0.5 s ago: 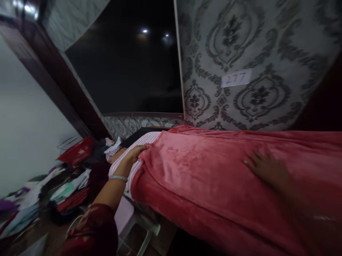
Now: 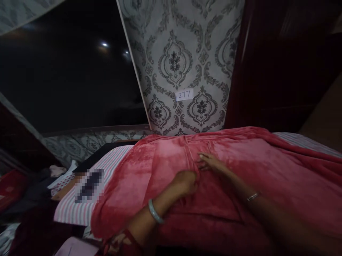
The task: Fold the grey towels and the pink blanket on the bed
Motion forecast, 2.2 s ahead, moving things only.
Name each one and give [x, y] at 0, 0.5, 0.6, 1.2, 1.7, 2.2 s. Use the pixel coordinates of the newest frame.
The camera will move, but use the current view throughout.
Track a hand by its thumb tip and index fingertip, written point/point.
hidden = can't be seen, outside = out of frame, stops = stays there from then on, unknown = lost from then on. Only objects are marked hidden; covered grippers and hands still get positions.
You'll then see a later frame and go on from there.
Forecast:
pink fleece blanket: [206, 178] [200, 177] [198, 177] [207, 180] [209, 180] [212, 180]
left hand: [194, 183]/[195, 182] [192, 201]/[194, 189] [188, 198]/[194, 189] [201, 206]/[209, 197] [204, 205]/[211, 198] [211, 205]/[217, 195]

